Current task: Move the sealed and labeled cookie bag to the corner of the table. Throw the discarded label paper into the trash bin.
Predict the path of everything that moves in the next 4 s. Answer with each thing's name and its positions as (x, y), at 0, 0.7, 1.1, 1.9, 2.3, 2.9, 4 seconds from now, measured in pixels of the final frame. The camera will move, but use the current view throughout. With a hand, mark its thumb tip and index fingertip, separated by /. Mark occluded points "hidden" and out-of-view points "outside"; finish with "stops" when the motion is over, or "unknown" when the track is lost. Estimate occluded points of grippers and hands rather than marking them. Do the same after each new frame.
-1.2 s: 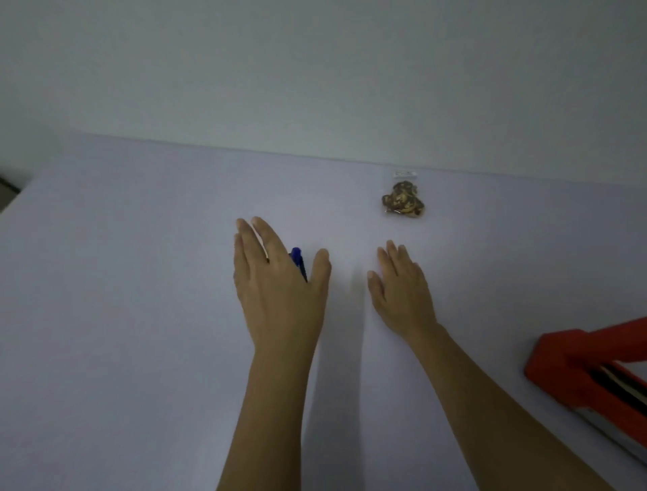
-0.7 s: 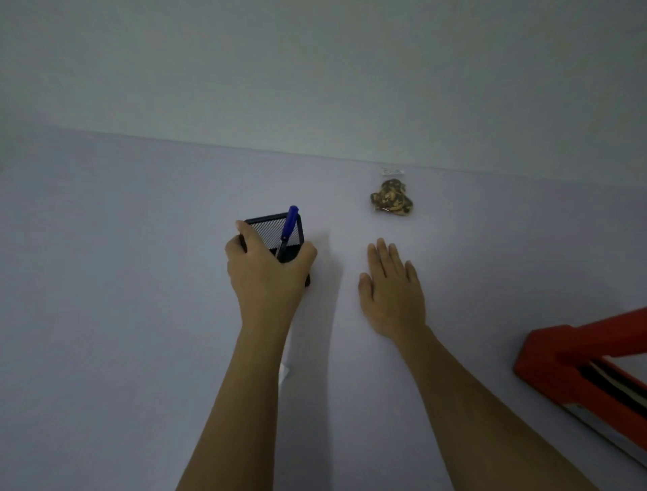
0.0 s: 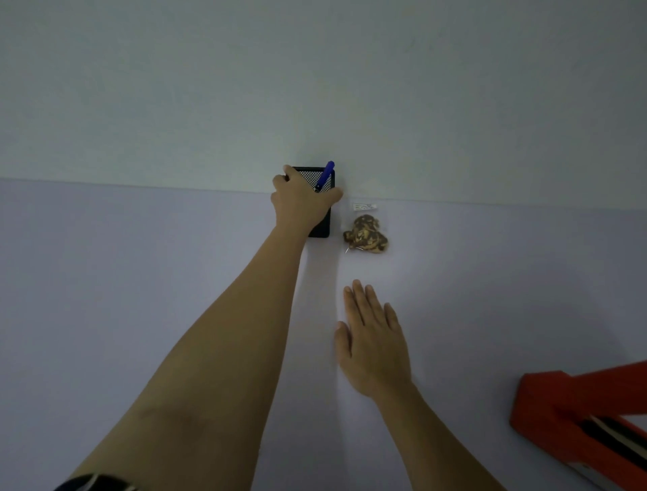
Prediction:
small white label paper scrap: (249, 464) (249, 464) (248, 467) outside hidden outside hidden
left hand: (341, 188)/(289, 171) (243, 365)/(219, 341) (249, 482)/(242, 462) outside outside outside outside
right hand: (345, 323)/(352, 282) (337, 338)/(346, 302) (304, 444)/(316, 392) outside/(203, 488) outside outside outside

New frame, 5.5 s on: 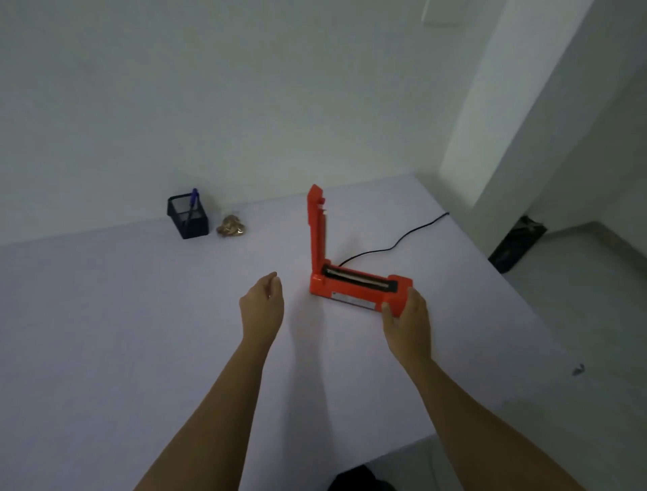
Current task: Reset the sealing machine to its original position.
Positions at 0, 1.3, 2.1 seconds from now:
red heat sealing machine: (354, 285) (355, 289) (324, 217)
left hand: (274, 274)/(273, 269) (305, 270)/(309, 278) (284, 207)/(285, 215)
right hand: (385, 304)/(411, 288) (398, 299)/(401, 272) (357, 205)/(375, 195)

